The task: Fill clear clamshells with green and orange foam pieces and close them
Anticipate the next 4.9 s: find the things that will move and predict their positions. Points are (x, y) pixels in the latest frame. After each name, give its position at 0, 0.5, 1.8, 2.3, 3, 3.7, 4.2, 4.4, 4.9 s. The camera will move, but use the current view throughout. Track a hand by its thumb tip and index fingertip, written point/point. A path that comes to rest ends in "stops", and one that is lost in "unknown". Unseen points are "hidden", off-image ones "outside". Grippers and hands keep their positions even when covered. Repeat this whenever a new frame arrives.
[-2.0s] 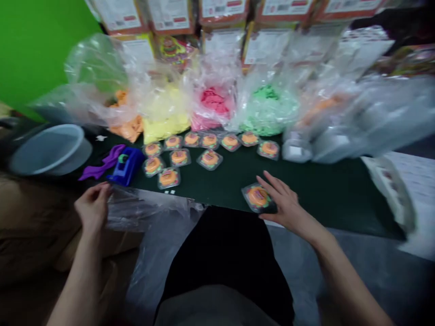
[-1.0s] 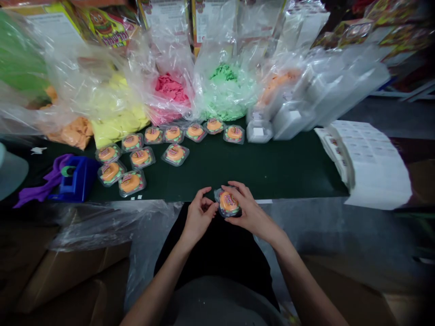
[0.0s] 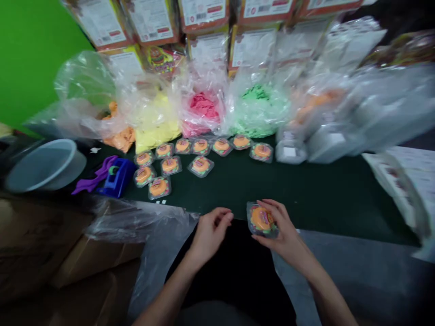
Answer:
clear clamshell with foam burger: (262, 219) (332, 189) (335, 196) stops
clear clamshell with foam burger: (262, 152) (262, 152) (247, 201) (243, 204) (242, 202) (236, 214) (235, 214) (234, 215) (245, 213)
left hand: (232, 214)/(234, 215) (186, 198)/(184, 194) (108, 181)/(104, 186) (98, 191)/(96, 196) (219, 217)/(218, 206) (230, 225)/(221, 215) (229, 225)/(231, 231) (231, 223)/(235, 236) (231, 232)/(227, 243)
right hand: (259, 231)/(260, 204) (306, 183)/(329, 162) (249, 217)/(252, 189) (238, 212)/(244, 188) (239, 209)/(242, 188) (231, 225)/(235, 204) (234, 222)/(235, 203) (232, 224)/(235, 202) (249, 223)/(244, 200)

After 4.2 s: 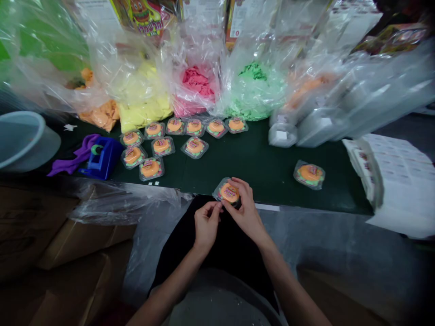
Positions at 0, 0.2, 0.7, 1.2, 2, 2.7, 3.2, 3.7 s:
clear clamshell with foam burger: (228, 192) (227, 193) (237, 191) (293, 168) (302, 169) stops
clear clamshell with foam burger: (237, 125) (237, 125) (237, 125) (239, 124) (238, 184) (230, 190) stops
left hand: (221, 202)/(223, 208) (224, 201)/(226, 212) (223, 208)/(219, 218) (242, 132)/(239, 113) (236, 204)/(233, 179) (67, 167)/(63, 171) (81, 160)/(76, 168) (85, 179)/(84, 188)
right hand: (226, 199)/(228, 182) (224, 202)/(228, 181) (240, 200)/(237, 178) (289, 173)/(298, 159) (235, 196)/(243, 178) (228, 198)/(227, 179) (228, 199)/(227, 179) (224, 200)/(224, 178)

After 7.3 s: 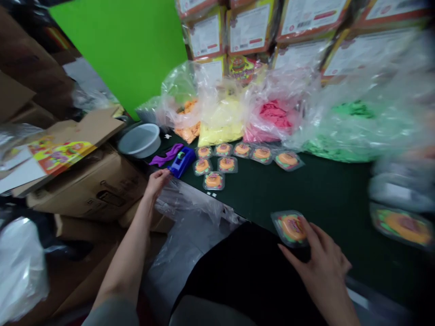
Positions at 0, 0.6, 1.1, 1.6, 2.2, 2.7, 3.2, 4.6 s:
clear clamshell with foam burger: (291, 227) (284, 232) (287, 236) (285, 234) (404, 259) (410, 261) stops
clear clamshell with foam burger: (213, 180) (213, 180) (213, 180) (213, 180) (213, 180) (211, 179) (225, 189) (279, 210)
left hand: (170, 168)/(166, 174) (268, 238)/(268, 238) (282, 242)/(266, 224) (280, 240)/(281, 248) (188, 188)/(188, 185) (168, 175)/(168, 173) (214, 185)/(215, 182) (304, 199)/(291, 201)
right hand: (285, 237)/(300, 214) (275, 246)/(281, 213) (281, 247)/(279, 221) (283, 239)/(283, 220) (360, 237)/(386, 221) (201, 191)/(197, 175) (237, 209)/(231, 200) (296, 199)/(296, 202)

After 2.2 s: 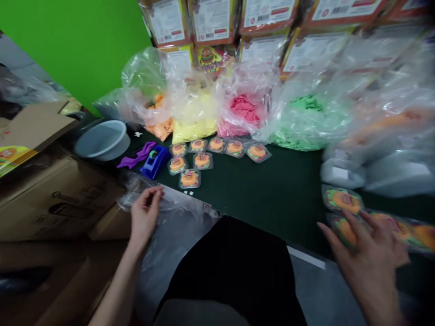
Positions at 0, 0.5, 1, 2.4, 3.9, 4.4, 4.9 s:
clear clamshell with foam burger: (190, 178) (189, 178) (203, 186) (254, 201) (251, 206) stops
left hand: (161, 190)/(162, 187) (138, 178)/(139, 176) (191, 184)/(192, 180) (272, 189)/(263, 192) (142, 165)/(141, 166) (143, 162)/(142, 167) unknown
right hand: (317, 217)/(335, 200) (178, 190)/(173, 174) (214, 206)/(207, 198) (266, 190)/(267, 192) (252, 214)/(246, 194) (245, 210)/(245, 194) (245, 209)/(244, 193)

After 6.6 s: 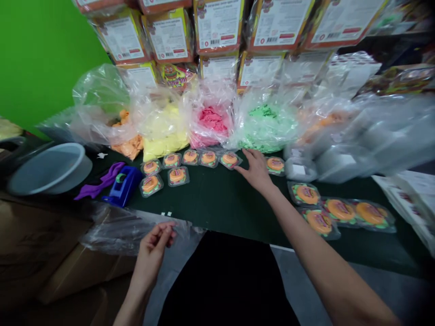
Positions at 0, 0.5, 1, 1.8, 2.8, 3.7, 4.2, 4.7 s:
clear clamshell with foam burger: (230, 160) (234, 192) (227, 206) (224, 214) (217, 217) (222, 232) (222, 229) (250, 206)
left hand: (174, 227)/(176, 225) (182, 228)/(184, 223) (218, 197)/(216, 187) (94, 207)/(92, 205) (105, 211)/(104, 216) (217, 237)/(207, 232) (217, 235)/(218, 244) (214, 238)/(215, 229)
right hand: (238, 166)/(242, 152) (227, 198)/(238, 179) (235, 226)/(234, 206) (235, 228)/(224, 201) (222, 229)/(214, 202) (221, 247)/(212, 222) (220, 232)/(215, 220) (249, 217)/(244, 189)

